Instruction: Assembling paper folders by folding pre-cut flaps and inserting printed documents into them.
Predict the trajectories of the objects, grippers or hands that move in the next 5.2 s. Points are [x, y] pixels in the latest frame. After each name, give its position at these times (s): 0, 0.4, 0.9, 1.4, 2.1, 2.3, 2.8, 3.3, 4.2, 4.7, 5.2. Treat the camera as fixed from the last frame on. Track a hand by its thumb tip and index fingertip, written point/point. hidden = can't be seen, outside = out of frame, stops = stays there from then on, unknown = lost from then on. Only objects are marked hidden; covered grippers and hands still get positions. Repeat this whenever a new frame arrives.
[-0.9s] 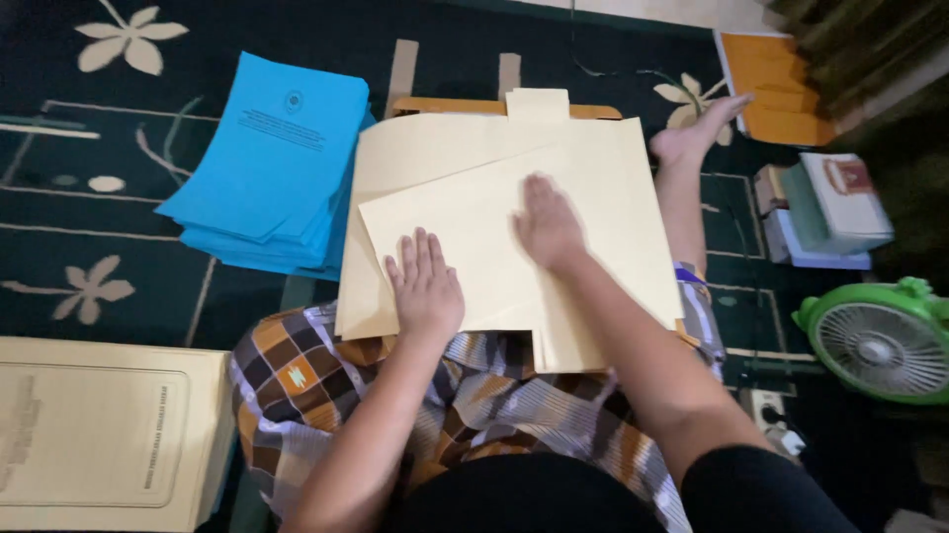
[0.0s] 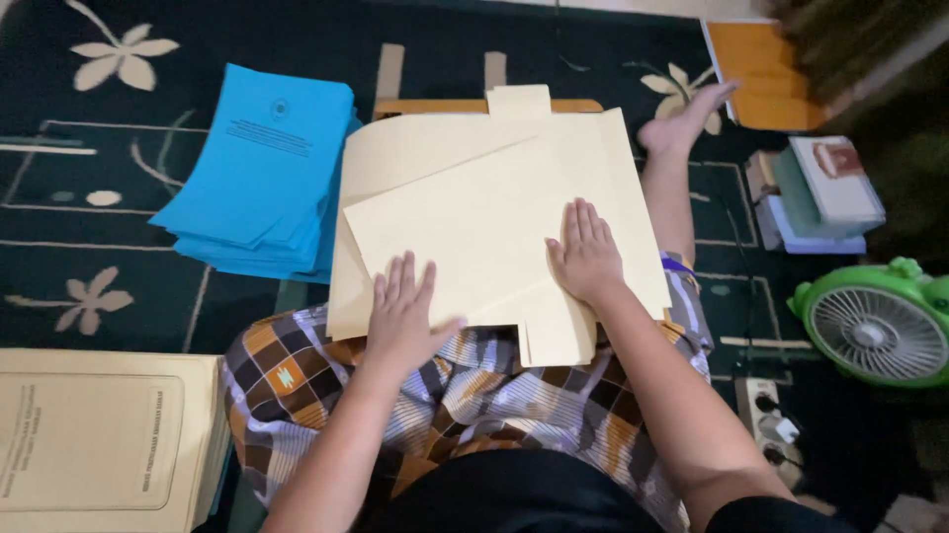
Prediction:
cream folder with printed cover: [489, 237] [496, 245] [471, 238] [462, 247] outside [61, 441] [67, 437] [78, 444] stops
cream pre-cut folder sheet with flaps: [437, 144] [437, 144] [437, 144] [437, 144] [437, 144] [437, 144] [437, 144] [437, 144] [493, 222] stops
left hand: [468, 317]/[431, 267] [424, 341]/[440, 296] [437, 324]/[437, 288] [353, 351]/[372, 323] outside [110, 515]/outside [141, 490]/[109, 520] [136, 506]/outside [538, 371]/[535, 298] [534, 347]/[536, 302] [537, 321]/[533, 311]
right hand: [547, 239]/[570, 211] [407, 226]/[414, 190] [539, 218]/[563, 187] [565, 268]/[606, 234] [143, 351]/[124, 344] [189, 372]/[179, 354] [171, 375]/[158, 342] [164, 366]/[145, 358] [560, 375]/[568, 315] [568, 370]/[568, 330] [577, 324]/[581, 305]

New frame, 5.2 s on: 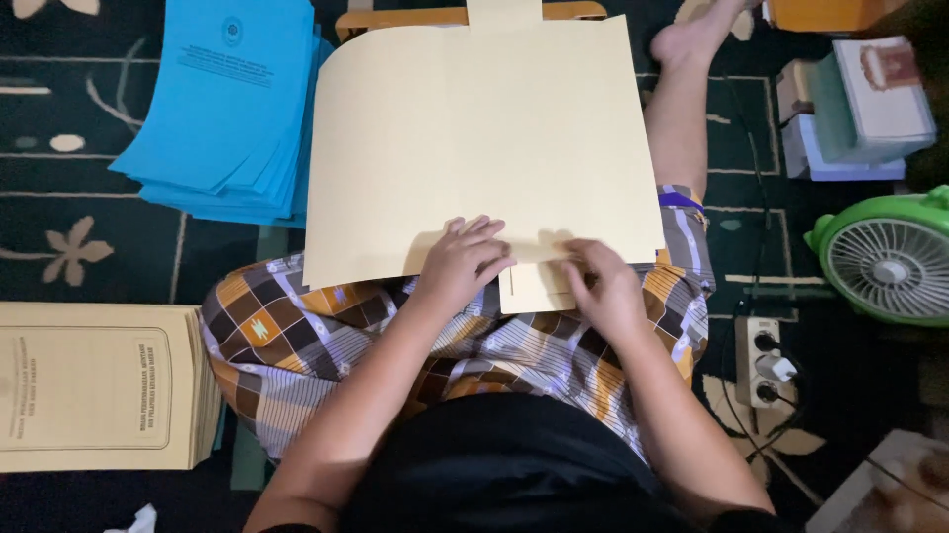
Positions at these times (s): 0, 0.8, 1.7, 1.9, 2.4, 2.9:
cream pre-cut folder sheet with flaps: [482, 148] [469, 154] [473, 157] [475, 158] [480, 144] [463, 145]
left hand: [514, 265]/[510, 254] [502, 248]/[511, 223] [533, 266]/[509, 218] [544, 259]/[545, 228] [513, 253]/[547, 231] [520, 263]/[555, 234]
right hand: [557, 267]/[561, 247] [538, 221]/[562, 183] [558, 201]/[584, 166] [633, 208]/[664, 182] [634, 227]/[637, 204] [568, 247]/[553, 216]

